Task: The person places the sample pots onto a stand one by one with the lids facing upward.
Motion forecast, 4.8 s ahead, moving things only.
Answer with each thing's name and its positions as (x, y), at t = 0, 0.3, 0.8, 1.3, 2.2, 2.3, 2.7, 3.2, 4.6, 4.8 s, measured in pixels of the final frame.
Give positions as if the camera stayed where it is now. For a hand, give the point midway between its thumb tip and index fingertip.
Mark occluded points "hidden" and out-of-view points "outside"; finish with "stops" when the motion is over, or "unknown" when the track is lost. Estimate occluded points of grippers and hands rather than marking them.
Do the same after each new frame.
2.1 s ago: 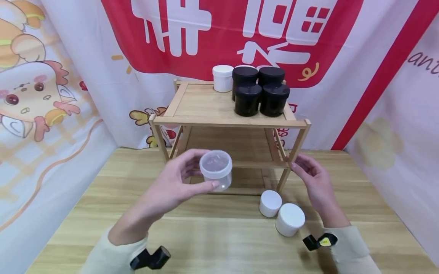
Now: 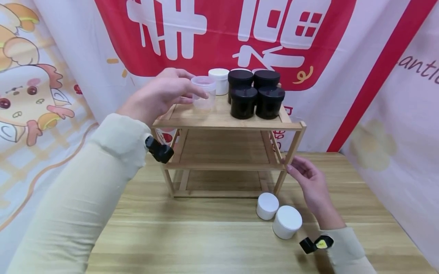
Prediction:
translucent plastic pot: (204, 92) (206, 93) (210, 90) (211, 89) (216, 92) stops
left hand: (201, 87) (204, 88) (208, 83) (207, 82) (213, 87) (213, 87) (213, 88) (204, 88) (238, 175) (244, 187)

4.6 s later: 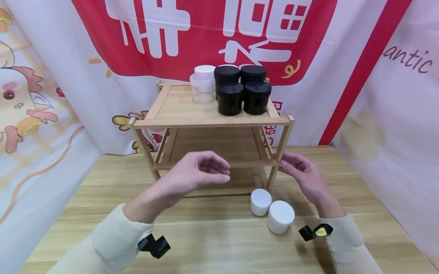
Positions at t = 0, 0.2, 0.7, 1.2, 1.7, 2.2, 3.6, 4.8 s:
small white pot: (260, 202) (260, 202) (260, 202) (260, 202) (259, 202) (260, 202) (259, 203) (238, 177)
left hand: (227, 173) (233, 185) (245, 195) (251, 197) (252, 198) (256, 200) (255, 202) (234, 177)

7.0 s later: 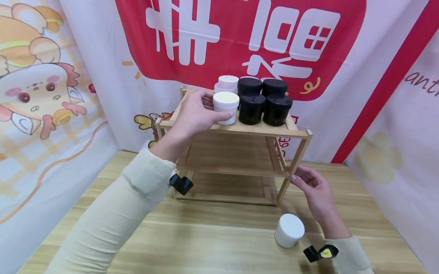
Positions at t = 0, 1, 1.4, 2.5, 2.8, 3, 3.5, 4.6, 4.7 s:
left hand: (220, 105) (221, 104) (221, 104) (231, 118) (239, 142) (249, 160) (262, 192) (280, 225) (282, 226)

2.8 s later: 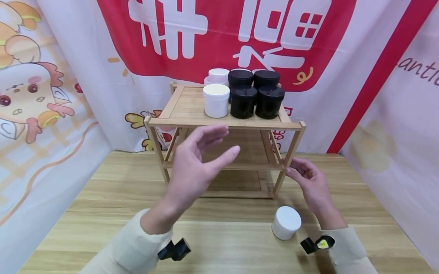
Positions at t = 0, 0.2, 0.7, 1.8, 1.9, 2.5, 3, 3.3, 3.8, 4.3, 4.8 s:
large white pot: (286, 222) (286, 222) (286, 222) (287, 222) (287, 222) (287, 222) (287, 221) (286, 222) (276, 218) (265, 207) (246, 187)
left hand: (229, 139) (240, 156) (256, 187) (276, 219) (277, 219) (283, 223) (282, 223) (282, 223) (272, 220) (261, 207) (242, 188)

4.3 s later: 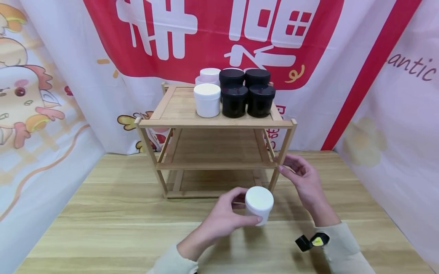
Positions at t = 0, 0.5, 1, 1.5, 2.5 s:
large white pot: (259, 205) (238, 186) (212, 156) (193, 127) hidden
left hand: (255, 206) (235, 188) (208, 158) (190, 127) unknown

